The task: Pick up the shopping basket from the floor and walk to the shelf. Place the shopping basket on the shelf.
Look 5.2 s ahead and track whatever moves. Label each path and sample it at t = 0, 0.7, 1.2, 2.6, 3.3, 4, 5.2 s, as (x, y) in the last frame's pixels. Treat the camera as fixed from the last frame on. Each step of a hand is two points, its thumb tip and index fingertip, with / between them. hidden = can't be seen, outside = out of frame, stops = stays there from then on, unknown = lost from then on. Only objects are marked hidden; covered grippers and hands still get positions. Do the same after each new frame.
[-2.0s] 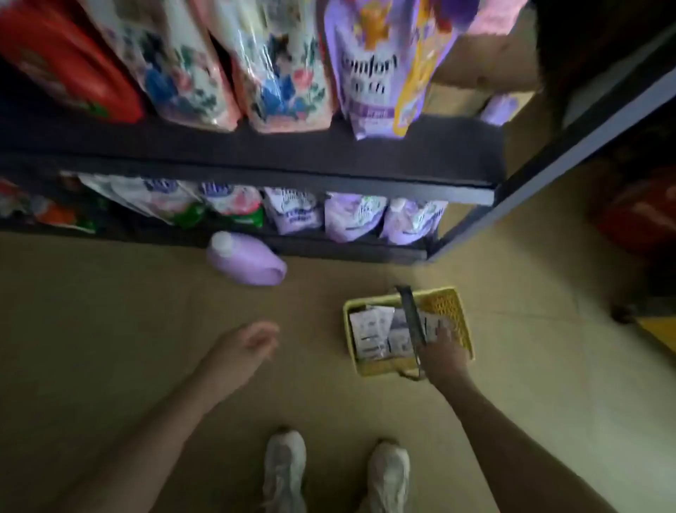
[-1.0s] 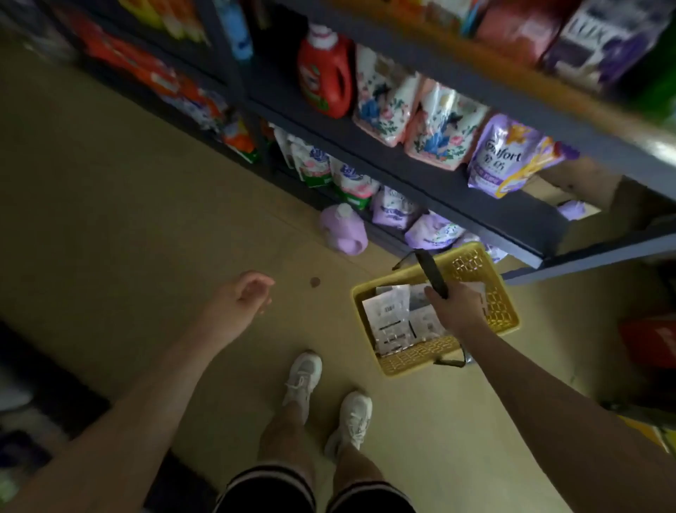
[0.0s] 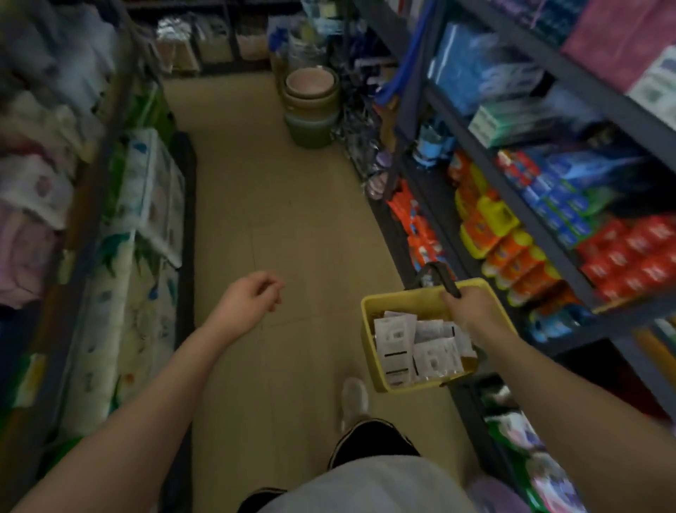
yellow plastic shopping basket: (433, 336) (332, 109) (302, 56) outside outside outside outside
left hand: (278, 284)/(283, 290) (237, 100)/(239, 105) outside outside outside outside outside
right hand: (443, 292)/(448, 310) (336, 78)/(339, 80) (301, 30)/(303, 32) outside outside outside outside

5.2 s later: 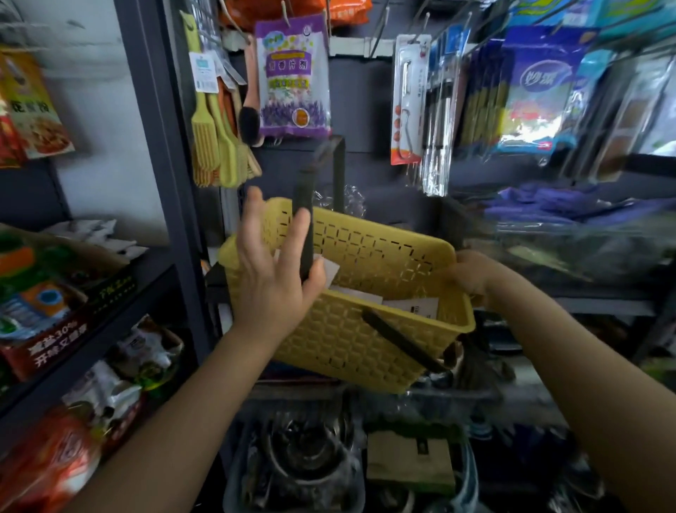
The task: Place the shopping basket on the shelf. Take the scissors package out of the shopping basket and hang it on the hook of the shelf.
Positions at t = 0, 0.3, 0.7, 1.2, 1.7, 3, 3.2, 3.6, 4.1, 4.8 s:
yellow plastic shopping basket: (346, 298) (349, 364) (333, 328) (353, 219) (343, 244) (331, 239) (337, 238) stops
packaged black-handled scissors: hidden hidden hidden hidden hidden (369, 130) (362, 146) (352, 120) (354, 105) (375, 70)
packaged black-handled scissors: hidden hidden (264, 329) (292, 211) hidden hidden hidden hidden hidden (311, 211)
packaged black-handled scissors: hidden hidden (393, 348) (421, 240) hidden hidden hidden hidden hidden hidden
left hand: (319, 246)/(309, 198) (266, 317)/(274, 307) (286, 396)/(260, 371) (315, 268)/(296, 250) (342, 242)/(336, 215) (341, 203)/(321, 200) (328, 167)/(294, 126) (339, 107)/(331, 97) (361, 76)/(356, 58) (359, 61)/(357, 62)
right hand: (433, 273)/(430, 280) (414, 310)/(416, 320) (413, 285)/(428, 272) (452, 172)/(453, 171) (362, 182)/(354, 188) (410, 123)/(406, 122) (397, 144)/(391, 148) (364, 156)/(354, 166) (371, 57)/(370, 59) (393, 7)/(391, 5)

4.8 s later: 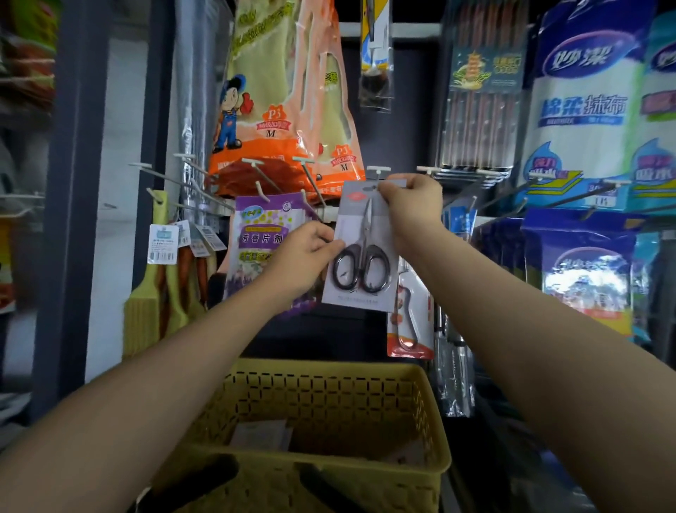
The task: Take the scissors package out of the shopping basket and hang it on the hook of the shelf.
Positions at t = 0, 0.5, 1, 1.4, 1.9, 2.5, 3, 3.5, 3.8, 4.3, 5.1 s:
yellow plastic shopping basket: (312, 444) (312, 444) (312, 444) (312, 444) (312, 444) (319, 480) (309, 486) stops
packaged black-handled scissors: (362, 246) (369, 258) (364, 261) (363, 262) (350, 271) stops
packaged black-handled scissors: hidden hidden hidden hidden hidden hidden (313, 385) (308, 372) (314, 352) (348, 301) (369, 254)
packaged black-handled scissors: hidden hidden (401, 455) (401, 455) (401, 455) outside hidden hidden hidden hidden (398, 472)
left hand: (341, 239)/(337, 240) (344, 259)/(339, 245) (335, 279)/(337, 288) (333, 283)/(336, 291) (321, 365)/(322, 355) outside (266, 426)/(265, 340) (295, 367)/(271, 365) (318, 327)/(315, 277) (343, 348)/(334, 313) (346, 307)/(333, 303)
right hand: (382, 187)/(379, 185) (386, 199)/(382, 201) (392, 271)/(396, 242) (363, 280)/(372, 283) (365, 309)/(382, 315) (316, 502)/(346, 491) (322, 343)/(332, 358) (348, 289)/(343, 325) (325, 334)/(335, 344) (386, 253)/(398, 243) (379, 199)/(379, 207)

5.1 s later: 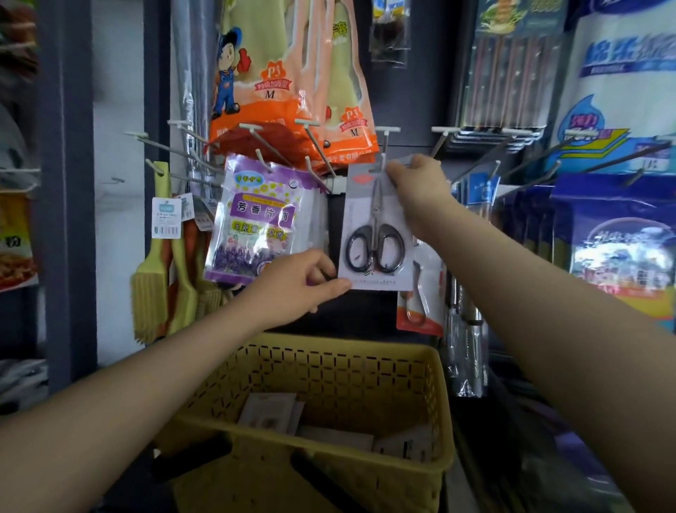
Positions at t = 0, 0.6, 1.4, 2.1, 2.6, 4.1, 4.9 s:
packaged black-handled scissors: (378, 226) (360, 242) (365, 240) stops
packaged black-handled scissors: (267, 413) (267, 413) (252, 411) (248, 331) (285, 357) (321, 329) (397, 268)
packaged black-handled scissors: hidden (336, 436) (327, 444) (346, 366) (303, 380) (362, 347) (296, 324)
left hand: (352, 283)/(339, 279) (289, 393)/(306, 373) (269, 403)/(277, 389) (255, 298)/(247, 284) (288, 349)/(290, 338) (336, 333)/(321, 327) (316, 272)/(289, 285)
right hand: (391, 166)/(390, 175) (366, 285)/(392, 305) (337, 449)/(333, 435) (330, 318)/(344, 329) (316, 336)/(300, 321) (354, 284)/(359, 285) (387, 209)/(390, 208)

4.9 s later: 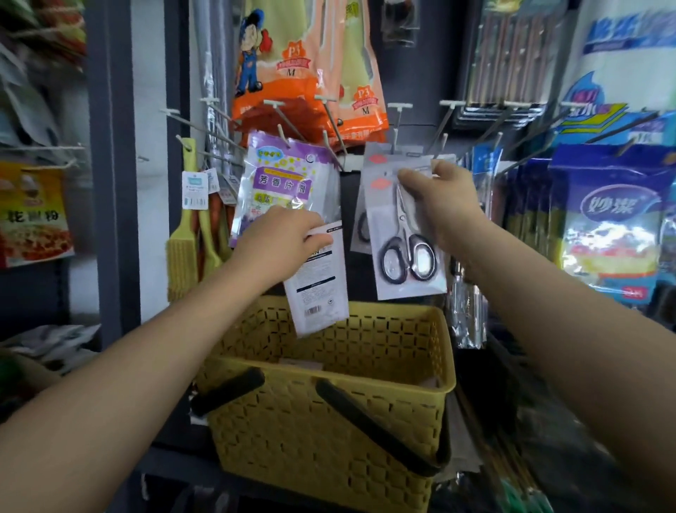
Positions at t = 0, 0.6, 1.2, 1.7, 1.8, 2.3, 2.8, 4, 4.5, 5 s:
packaged black-handled scissors: (407, 227) (381, 186) (386, 186) (388, 200) (389, 201) (382, 207) (398, 201) hidden hidden hidden
packaged black-handled scissors: (316, 279) (319, 272) (325, 277) (338, 280) (335, 282) (323, 278) (309, 280) (356, 225) (390, 190) (384, 189)
left hand: (334, 231)/(310, 243) (346, 222)/(324, 223) (353, 226)/(347, 216) (357, 227)/(349, 228) (357, 231)/(350, 233) (346, 228)/(339, 231) (316, 221)/(310, 228) (353, 242)/(343, 239) (383, 212)/(373, 179) (368, 199)/(364, 162)
right hand: (397, 175)/(401, 174) (392, 131)/(398, 138) (393, 134)/(401, 136) (406, 141)/(397, 145) (406, 142)/(407, 142) (409, 184)/(410, 181) (330, 244)/(332, 241) (385, 175)/(389, 181) (410, 124)/(412, 138) (412, 124)/(411, 137)

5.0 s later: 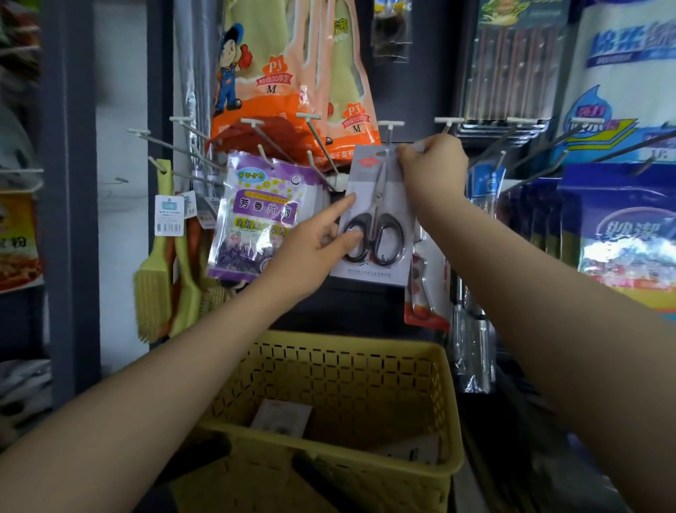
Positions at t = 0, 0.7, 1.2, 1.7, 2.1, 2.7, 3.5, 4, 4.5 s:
yellow plastic shopping basket: (322, 432) (322, 432) (322, 432) (322, 432) (334, 462) (332, 451) (319, 439) stops
packaged black-handled scissors: (377, 215) (373, 227) (374, 228) (381, 229) (381, 229) (381, 229) (381, 229) hidden hidden
packaged black-handled scissors: (407, 450) (407, 450) (407, 450) (407, 450) (407, 450) (395, 511) (347, 315) (383, 266) (378, 212)
left hand: (358, 227)/(354, 186) (356, 236)/(354, 202) (362, 248)/(364, 214) (327, 321)/(331, 311) outside outside (332, 336)/(326, 293) (381, 296)/(381, 281) (369, 240)/(353, 218)
right hand: (406, 144)/(405, 159) (392, 164)/(399, 166) (398, 215)/(400, 173) (376, 279)/(371, 283) (326, 418)/(326, 418) (397, 497)/(384, 453) (388, 261)/(368, 291) (401, 207)/(400, 209) (392, 150)/(391, 154)

